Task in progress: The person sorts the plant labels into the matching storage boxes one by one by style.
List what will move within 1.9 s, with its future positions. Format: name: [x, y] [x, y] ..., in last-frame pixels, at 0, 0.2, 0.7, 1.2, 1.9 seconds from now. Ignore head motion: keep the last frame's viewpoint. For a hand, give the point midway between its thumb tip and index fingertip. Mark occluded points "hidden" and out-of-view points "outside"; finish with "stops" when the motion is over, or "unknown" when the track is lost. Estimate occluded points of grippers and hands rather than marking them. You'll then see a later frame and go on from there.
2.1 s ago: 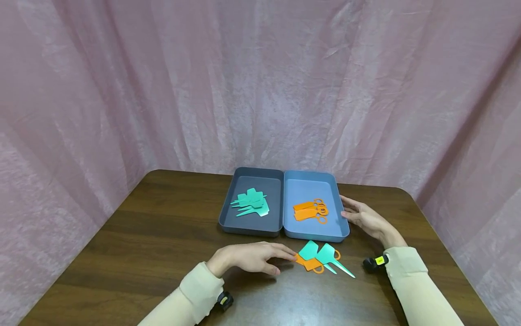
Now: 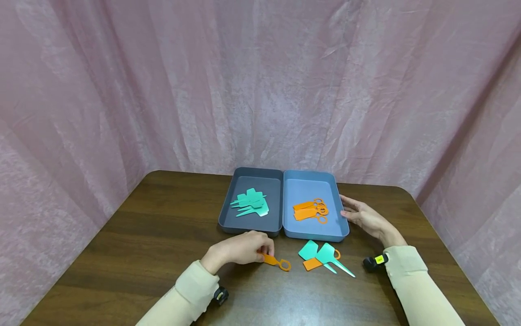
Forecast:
orange ring plant label: [274, 262] [278, 258] [281, 248] [286, 241] [306, 207]
left hand: [265, 258] [268, 255] [272, 247] [278, 240] [297, 207]

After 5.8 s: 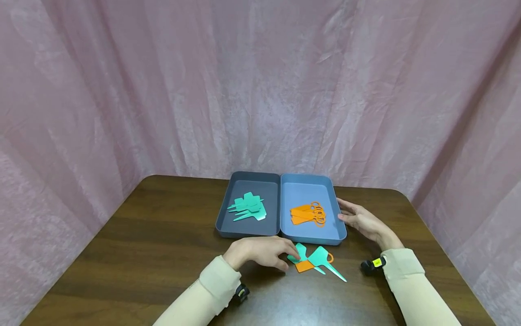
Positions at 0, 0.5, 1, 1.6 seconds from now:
green T-shaped plant label: [299, 254] [277, 267] [276, 269] [271, 256]
left hand: [292, 264] [277, 264] [274, 268] [272, 253]

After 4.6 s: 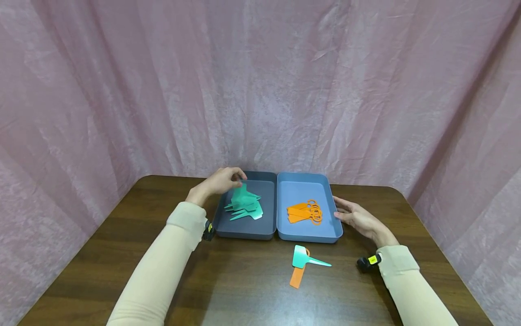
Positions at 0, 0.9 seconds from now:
left hand: [242, 182] [251, 188]

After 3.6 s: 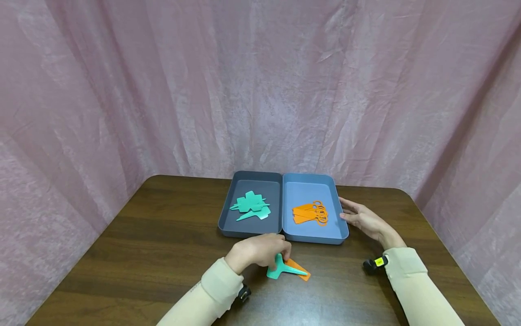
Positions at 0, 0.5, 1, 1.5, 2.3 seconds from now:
green T-shaped plant label: [279, 266] [279, 254] [270, 241] [266, 229] [257, 206]
left hand: [277, 266] [277, 252] [271, 238] [266, 225] [255, 204]

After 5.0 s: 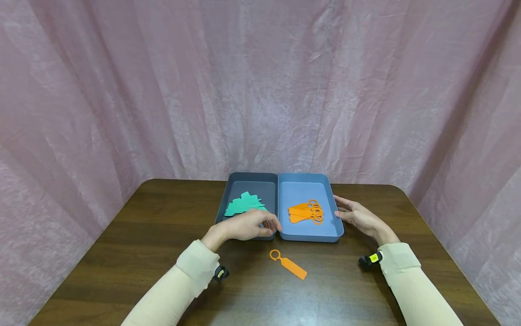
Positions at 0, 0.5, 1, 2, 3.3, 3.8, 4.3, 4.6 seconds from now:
orange ring plant label: [290, 265] [289, 265] [289, 265] [287, 262] [293, 249] [294, 240] [297, 218] [297, 206]
left hand: [273, 232] [276, 255] [275, 260] [271, 261] [279, 242] [280, 235] [283, 214] [284, 202]

